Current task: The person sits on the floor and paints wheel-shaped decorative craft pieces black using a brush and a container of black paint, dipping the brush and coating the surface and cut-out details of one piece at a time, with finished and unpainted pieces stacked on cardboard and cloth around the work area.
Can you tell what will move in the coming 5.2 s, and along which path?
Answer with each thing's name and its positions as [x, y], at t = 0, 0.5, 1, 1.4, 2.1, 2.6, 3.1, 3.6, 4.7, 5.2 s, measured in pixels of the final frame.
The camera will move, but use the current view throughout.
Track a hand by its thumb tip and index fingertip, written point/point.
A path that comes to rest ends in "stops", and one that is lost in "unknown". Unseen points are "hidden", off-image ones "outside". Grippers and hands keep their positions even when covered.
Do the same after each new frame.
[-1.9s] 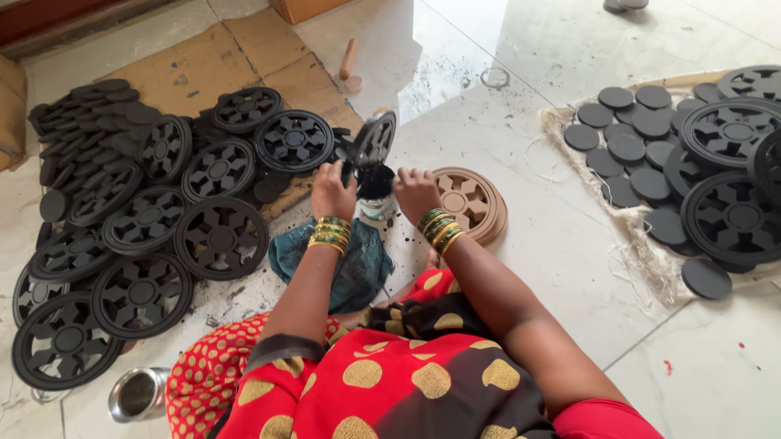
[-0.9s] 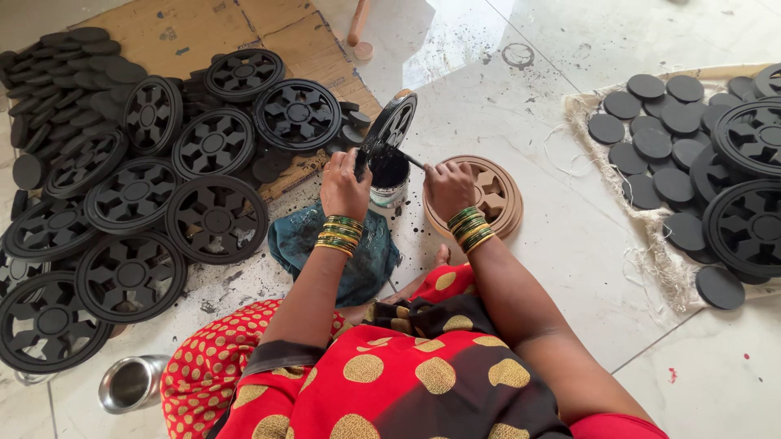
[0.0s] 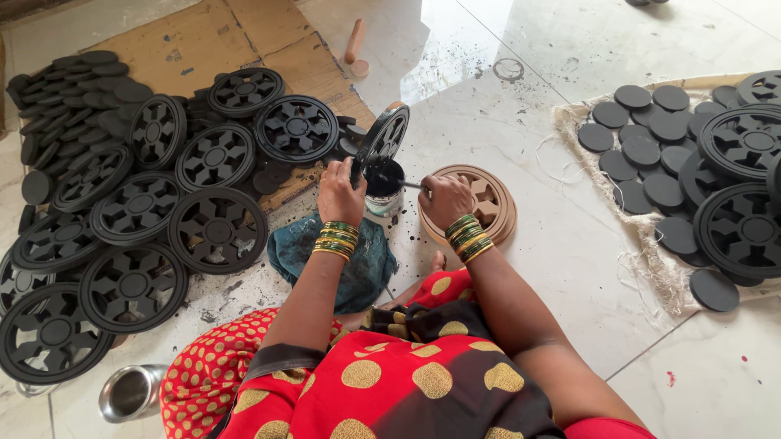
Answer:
thin paintbrush: [410, 185] [414, 191] [414, 192] [422, 179] [423, 111] [432, 114] [415, 127] [418, 143] [410, 159] [441, 126]
right hand: [420, 190]/[425, 190] [427, 198]/[431, 196] [424, 198]/[431, 192] [445, 181]/[444, 180] [455, 134]/[448, 115] [455, 134]/[450, 119] [449, 146]/[443, 131] [444, 159]/[435, 151] [434, 180]/[437, 170] [466, 148]/[463, 131]

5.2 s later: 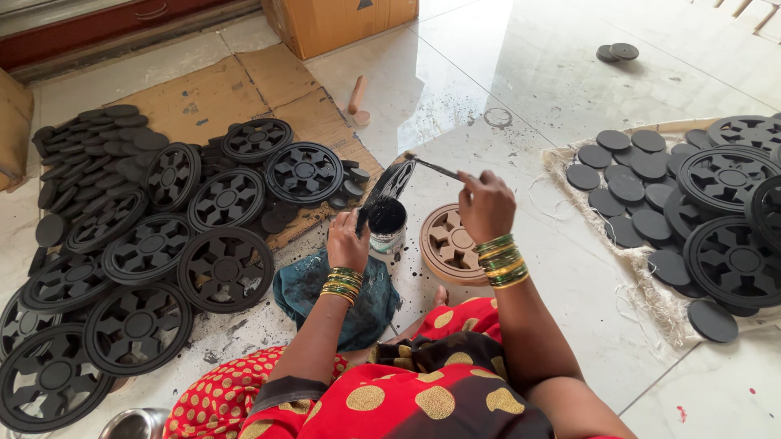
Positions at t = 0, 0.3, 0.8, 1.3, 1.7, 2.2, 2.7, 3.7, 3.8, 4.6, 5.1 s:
thin paintbrush: [441, 169] [423, 170] [423, 165] [400, 203] [426, 169] [429, 188] [413, 196] [398, 204] [403, 204] [412, 196] [411, 204]
right hand: [464, 188]/[461, 173] [451, 191]/[439, 172] [447, 182]/[433, 165] [416, 224]/[405, 207] [445, 183]/[439, 170] [442, 199]/[440, 190] [429, 216]/[424, 201] [404, 231]/[402, 212] [405, 230]/[404, 213] [424, 222]/[421, 206] [427, 222]/[424, 212]

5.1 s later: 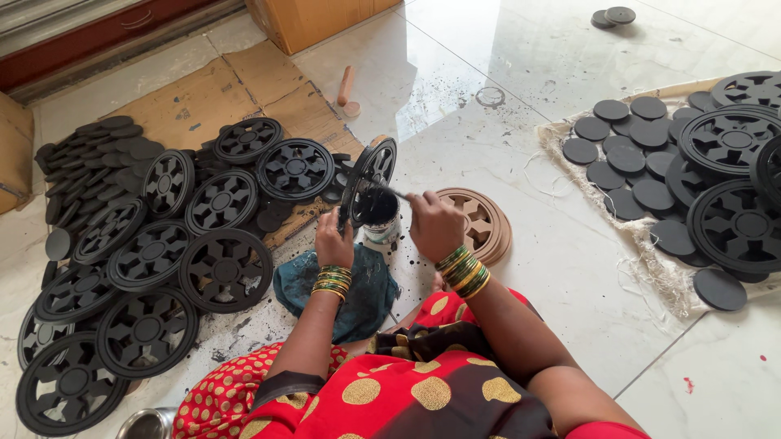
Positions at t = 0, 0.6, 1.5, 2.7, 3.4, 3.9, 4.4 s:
thin paintbrush: [395, 191] [398, 210] [384, 210] [400, 163] [418, 167] [431, 168] [422, 172]
left hand: [349, 217]/[338, 201] [349, 217]/[338, 203] [350, 217]/[339, 202] [362, 198]/[350, 185] [361, 213]/[349, 198] stops
right hand: [413, 208]/[410, 199] [409, 220]/[410, 215] [394, 229]/[393, 219] [435, 182]/[420, 164] [446, 180]/[438, 171] [457, 183]/[443, 169] [450, 188]/[435, 172]

